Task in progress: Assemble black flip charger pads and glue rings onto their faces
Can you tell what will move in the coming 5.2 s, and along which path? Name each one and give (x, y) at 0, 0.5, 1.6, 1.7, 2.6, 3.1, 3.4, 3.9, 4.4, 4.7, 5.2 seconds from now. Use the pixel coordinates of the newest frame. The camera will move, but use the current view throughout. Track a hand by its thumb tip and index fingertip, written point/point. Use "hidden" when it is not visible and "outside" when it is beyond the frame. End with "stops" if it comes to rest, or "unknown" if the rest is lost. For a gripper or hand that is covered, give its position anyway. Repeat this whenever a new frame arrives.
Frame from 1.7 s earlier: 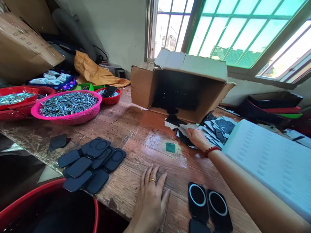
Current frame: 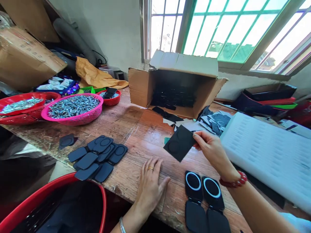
black flip charger pad: (195, 201) (195, 201) (195, 201) (195, 201) (195, 201) (197, 198) (187, 192) (163, 179) (164, 181) (159, 179) (163, 196)
black adhesive sheet with white backing: (180, 143) (182, 191) (170, 185) (169, 187) (163, 175) outside hidden hidden hidden hidden hidden
black square cover with embossed ring: (174, 148) (184, 177) (137, 204) (134, 203) (128, 190) outside outside (148, 228) (140, 221) (148, 205) (137, 200)
black square cover with embossed ring: (186, 137) (179, 202) (164, 198) (163, 197) (185, 210) outside outside outside (183, 199) (195, 183) (185, 188)
left hand: (164, 176)/(162, 161) (181, 187)/(179, 183) (160, 178)/(158, 167) (160, 182)/(155, 165) (158, 168)/(145, 158) (217, 230)/(220, 221) (197, 220)/(200, 203) (175, 201)/(171, 190) (173, 195)/(167, 198) (162, 186)/(158, 163) (168, 197)/(172, 194)
right hand: (192, 134)/(191, 138) (190, 174)/(186, 170) (150, 228)/(141, 214) (162, 211)/(154, 193) (213, 229)/outside outside outside outside (195, 199)/(192, 187) (201, 185)/(204, 194) (192, 189)/(193, 193)

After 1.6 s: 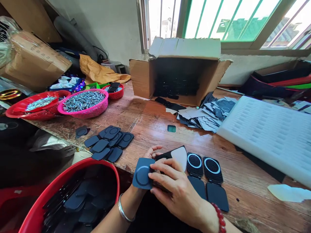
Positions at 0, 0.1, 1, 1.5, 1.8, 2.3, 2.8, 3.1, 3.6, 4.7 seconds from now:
black flip charger pad: (196, 176) (196, 176) (196, 176) (199, 174) (190, 171) (168, 160) (169, 161) (165, 161) (168, 172) (178, 186)
black adhesive sheet with white backing: (172, 162) (171, 163) (165, 153) outside outside hidden hidden hidden hidden hidden
black square cover with embossed ring: (144, 173) (142, 174) (136, 164) (186, 213) (176, 207) (154, 193) (147, 187) (154, 180) (144, 173) (150, 181)
black square cover with embossed ring: (167, 171) (166, 171) (188, 178) outside outside (260, 209) (187, 173) (199, 159) (186, 165) (191, 178)
left hand: (163, 156)/(161, 148) (163, 159)/(159, 146) (160, 147)/(149, 141) (213, 194)/(216, 188) (198, 190)/(200, 178) (177, 175)/(174, 167) (175, 170)/(170, 173) (166, 165)/(161, 147) (170, 171)/(174, 169) (182, 182)/(186, 174)
right hand: (154, 188)/(147, 178) (164, 178)/(156, 164) (207, 189)/(199, 193) outside/(310, 217) outside (255, 204)/(256, 203) (194, 171)/(192, 163) (200, 160)/(202, 167) (191, 163)/(193, 167) (194, 173)/(196, 177)

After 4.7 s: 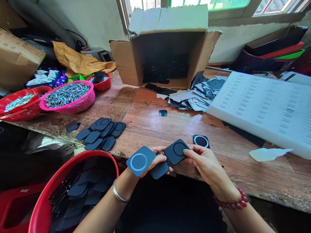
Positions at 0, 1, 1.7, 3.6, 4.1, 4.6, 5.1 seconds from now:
black flip charger pad: (168, 162) (166, 160) (164, 161) (96, 129) stops
black square cover with embossed ring: (141, 161) (141, 165) (140, 169) (121, 156) (167, 160) (176, 166) (176, 176)
black square cover with embossed ring: (177, 152) (176, 151) (175, 152) (99, 121) stops
left hand: (171, 157)/(176, 150) (170, 152)/(175, 149) (169, 157)/(176, 150) (140, 136)/(140, 137) (184, 149)/(181, 138) (183, 157)/(182, 149) (200, 181)/(189, 175)
right hand: (181, 149)/(184, 153) (180, 149)/(182, 154) (180, 150)/(184, 157) (202, 142)/(201, 144) (185, 157)/(177, 156) (184, 165)/(178, 169) (189, 176)/(179, 180)

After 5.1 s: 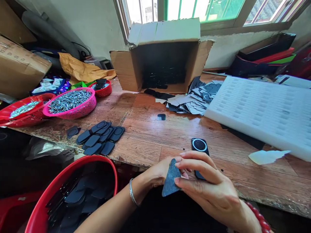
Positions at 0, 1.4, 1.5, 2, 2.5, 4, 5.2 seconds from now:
black flip charger pad: (201, 157) (168, 148) (167, 148) (166, 150) (161, 163) (167, 171) (168, 171)
black square cover with embossed ring: (172, 179) (179, 152) (176, 151) (184, 146) (176, 155) (177, 162) (178, 162)
left hand: (196, 185)/(186, 179) (176, 156)/(171, 157) (173, 155)/(168, 156) (167, 159)/(163, 142) (164, 163)/(168, 161) (169, 170)/(174, 167) (173, 165)/(173, 168)
right hand: (184, 179)/(174, 183) (188, 157)/(186, 148) (187, 155)/(192, 141) (188, 143)/(189, 149) (180, 151)/(183, 155) (179, 157)/(181, 160) (179, 156)/(182, 161)

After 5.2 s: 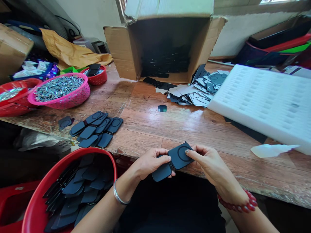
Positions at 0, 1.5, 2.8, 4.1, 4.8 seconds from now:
black flip charger pad: (171, 164) (169, 163) (168, 154) (170, 154) (174, 160)
black square cover with embossed ring: (181, 156) (180, 155) (175, 145) (178, 145) (183, 148)
left hand: (176, 158)/(175, 161) (175, 153)/(177, 161) (171, 148)/(175, 152) (173, 149)/(177, 152) (180, 161)/(182, 157)
right hand: (183, 150)/(185, 155) (184, 149)/(188, 157) (188, 149)/(182, 138) (187, 137)/(191, 131) (170, 149)/(183, 137)

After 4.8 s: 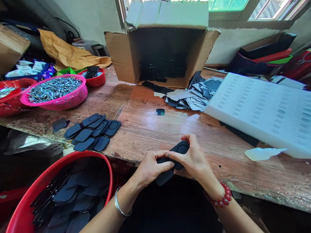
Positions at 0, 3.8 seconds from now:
left hand: (178, 165)/(179, 161) (87, 125)/(78, 117)
right hand: (168, 152)/(180, 141) (132, 195)/(130, 193)

